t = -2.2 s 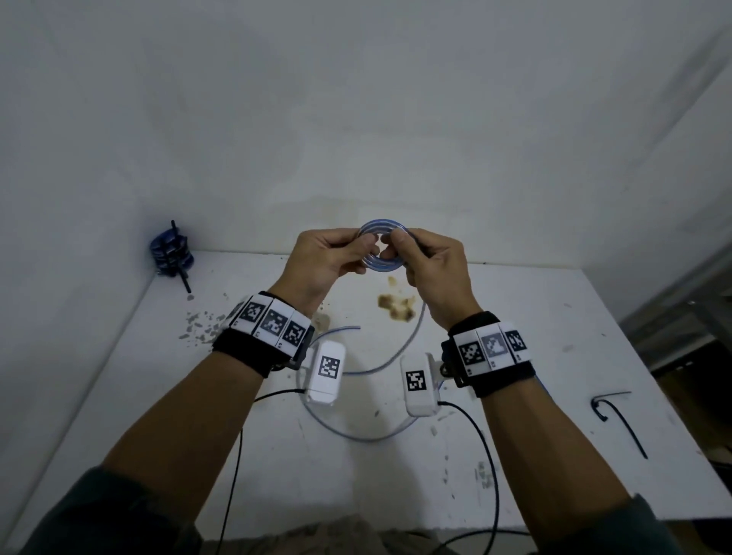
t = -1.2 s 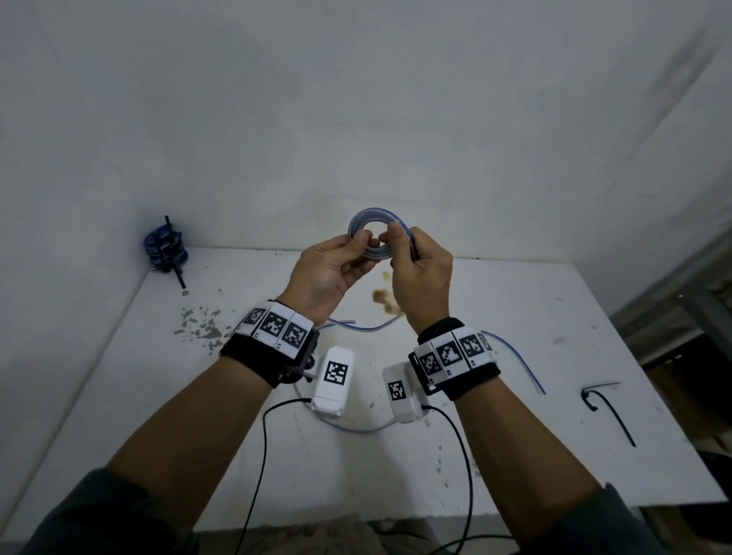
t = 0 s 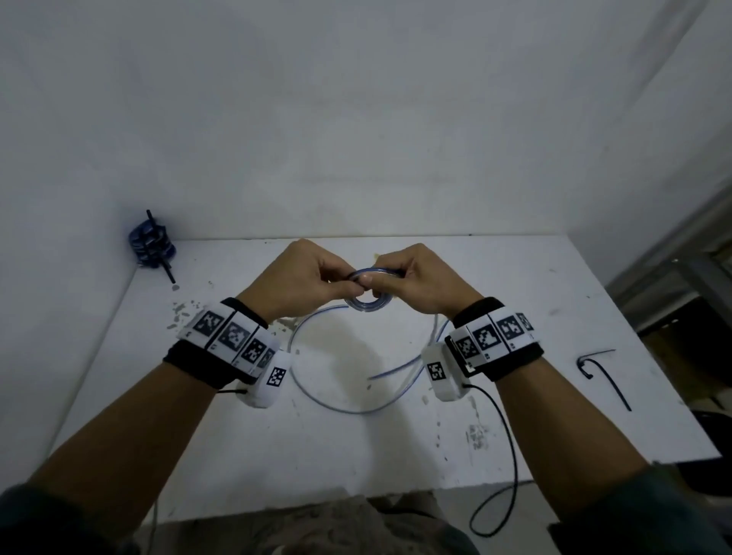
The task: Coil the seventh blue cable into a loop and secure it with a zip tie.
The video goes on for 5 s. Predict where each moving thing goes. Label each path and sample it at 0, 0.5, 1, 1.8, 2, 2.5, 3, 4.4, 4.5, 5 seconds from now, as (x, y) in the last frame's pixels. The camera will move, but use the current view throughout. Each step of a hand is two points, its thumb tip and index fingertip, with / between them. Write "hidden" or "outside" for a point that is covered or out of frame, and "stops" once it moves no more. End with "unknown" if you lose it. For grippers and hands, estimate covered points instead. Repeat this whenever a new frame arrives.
blue cable: (369, 288) (359, 253) (359, 282) (346, 271) (348, 302) (347, 269) (348, 261) (366, 264) (365, 264) (364, 276)
left hand: (361, 287)/(365, 281) (347, 256)/(347, 249) (346, 279)/(351, 278) (342, 273)/(351, 282) (341, 276)/(347, 285) (336, 258)/(342, 260) (343, 249)/(348, 244) (356, 268)/(360, 265) stops
right hand: (364, 274)/(369, 288) (380, 248)/(364, 258) (360, 266)/(360, 279) (362, 243)/(350, 266) (339, 263)/(347, 289) (367, 243)/(358, 269) (363, 229)/(354, 253) (369, 241)/(368, 246) (368, 242)/(368, 249) (365, 245)/(368, 265)

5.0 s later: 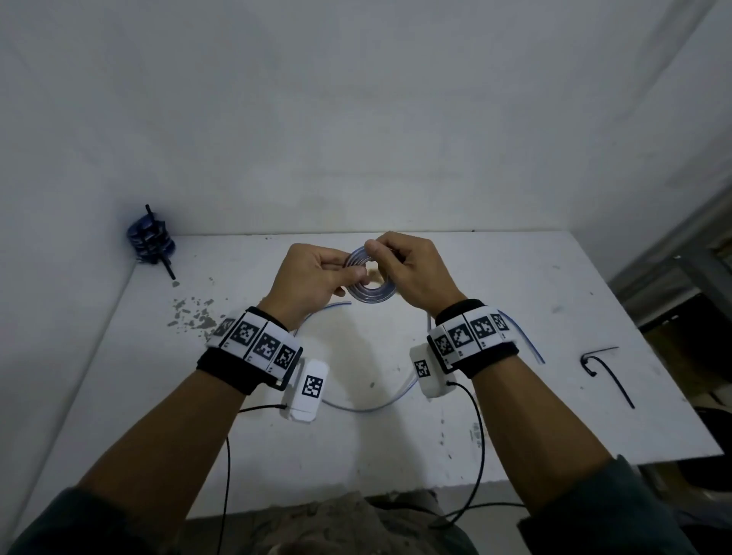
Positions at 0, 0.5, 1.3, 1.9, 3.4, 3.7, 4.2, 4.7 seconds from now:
blue cable: (371, 275) (373, 267) (373, 270) (398, 262) (552, 353) (543, 355) (511, 341) (484, 330)
black zip tie: (595, 351) (595, 351) (595, 351) (595, 351) (627, 342) (607, 349) (566, 353) (511, 313)
left hand: (361, 272)/(364, 266) (367, 265)/(370, 259) (366, 262)/(371, 265) (390, 267)/(396, 270) (558, 325)/(557, 336) (545, 328)/(547, 337) (507, 314)/(512, 327) (480, 301)/(482, 320)
right hand: (372, 242)/(375, 263) (399, 247)/(389, 268) (404, 247)/(383, 262) (409, 272)/(397, 279) (605, 350)/(600, 365) (586, 369)/(588, 376) (569, 360)/(561, 361) (517, 339)/(515, 338)

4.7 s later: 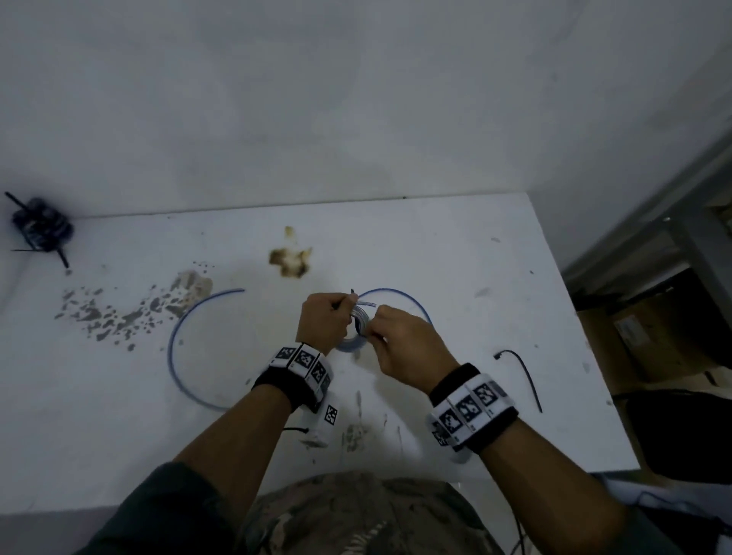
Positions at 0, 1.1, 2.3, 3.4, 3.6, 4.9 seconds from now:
blue cable: (353, 328) (315, 310) (305, 321) (299, 319) (270, 324) (10, 263)
black zip tie: (357, 317) (327, 285) (316, 294) (313, 273) (283, 276) (16, 274)
left hand: (352, 295)/(353, 317) (323, 283)/(324, 299) (313, 289)/(319, 301) (296, 283)/(298, 307) (266, 286)/(265, 313) outside
right hand: (374, 343)/(370, 343) (346, 276)/(343, 270) (332, 270)/(332, 283) (311, 264)/(309, 280) (278, 268)/(277, 285) (2, 261)/(9, 283)

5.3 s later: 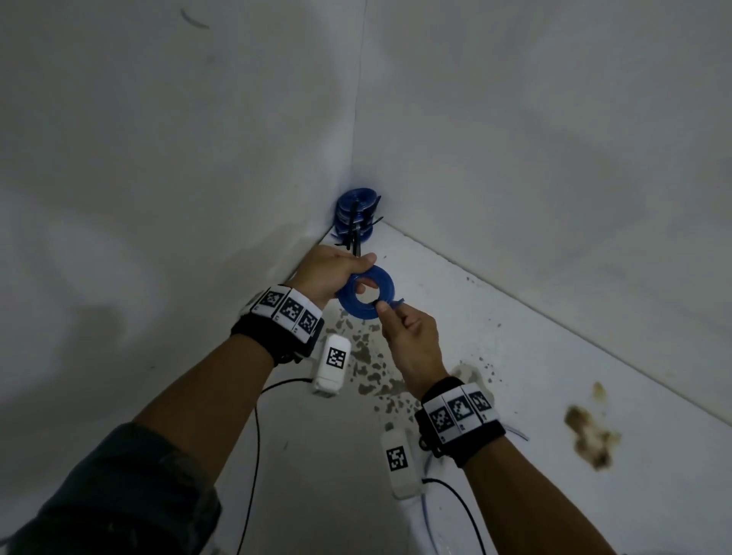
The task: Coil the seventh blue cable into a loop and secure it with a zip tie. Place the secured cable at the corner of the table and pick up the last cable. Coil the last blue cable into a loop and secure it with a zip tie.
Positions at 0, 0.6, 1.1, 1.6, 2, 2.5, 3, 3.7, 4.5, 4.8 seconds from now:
blue cable: (366, 292) (379, 188) (357, 197) stops
black zip tie: (382, 311) (387, 229) (363, 230) (364, 223) (364, 223) (364, 223) hidden hidden hidden hidden
blue cable: (426, 515) (426, 515) (426, 515) (426, 515) (426, 515) outside outside outside outside outside
left hand: (373, 256)/(371, 272) (349, 242)/(354, 254) (354, 304)/(347, 304) (401, 326)/(398, 334) (467, 444)/(449, 428) (575, 502)/(574, 499) outside outside outside outside
right hand: (380, 302)/(395, 332) (386, 222)/(381, 224) (358, 217)/(358, 227) (407, 270)/(409, 295) (539, 476)/(531, 491) outside outside outside outside outside

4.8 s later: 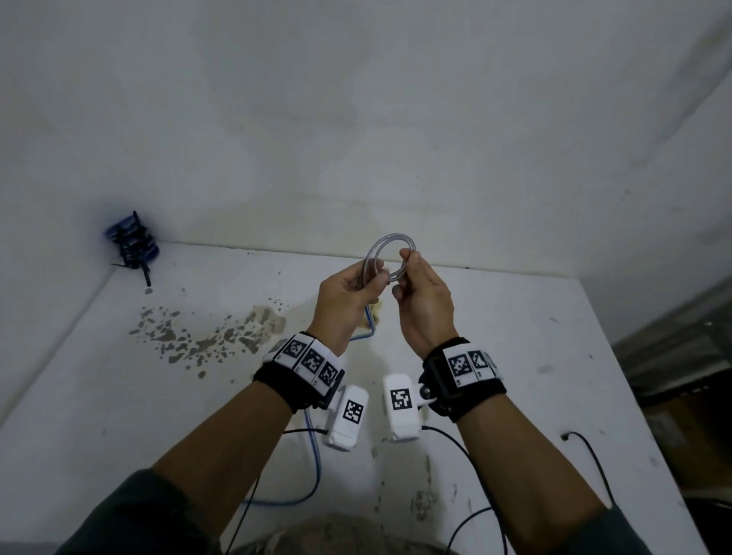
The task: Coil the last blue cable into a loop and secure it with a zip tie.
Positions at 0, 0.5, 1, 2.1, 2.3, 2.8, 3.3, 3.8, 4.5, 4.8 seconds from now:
blue cable: (372, 315) (349, 326) (388, 296) (386, 308) (391, 297) (397, 281) (398, 256) (397, 251) (391, 265) (393, 248)
left hand: (383, 275)/(384, 266) (371, 275)/(379, 278) (386, 277)/(394, 264) (379, 252)/(391, 241) (385, 250)/(397, 242) (385, 239)/(390, 229) (386, 229)/(389, 225) (384, 226)/(393, 230) (376, 243)/(382, 241) (381, 235)/(387, 238)
right hand: (410, 259)/(395, 257) (390, 287)/(394, 258) (392, 259)/(392, 270) (409, 243)/(384, 249) (420, 245)/(394, 249) (407, 223)/(403, 255) (416, 204)/(405, 239) (413, 206)/(399, 240) (386, 217)/(396, 248) (400, 210)/(385, 234)

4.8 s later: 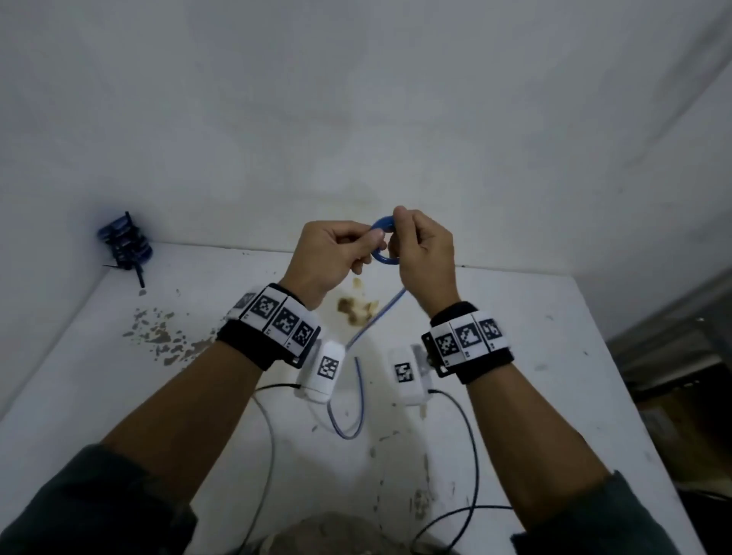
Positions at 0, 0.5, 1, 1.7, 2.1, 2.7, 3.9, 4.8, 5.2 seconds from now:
blue cable: (389, 247) (391, 255) (383, 248) (392, 219) (388, 230) (389, 214) (393, 257) (395, 225) (393, 229)
left hand: (378, 235)/(384, 239) (379, 240)/(383, 245) (372, 226)/(378, 222) (378, 213)/(387, 211) (382, 218)/(387, 218) (383, 202)/(389, 205) (387, 245)/(393, 236) (391, 210)/(396, 209) (387, 204)/(394, 208)
right hand: (397, 211)/(382, 234) (390, 211)/(385, 240) (389, 210)/(382, 235) (413, 195)/(396, 224) (402, 200)/(395, 225) (417, 198)/(401, 228) (400, 232)/(400, 254) (417, 205)/(400, 222) (414, 203)/(400, 223)

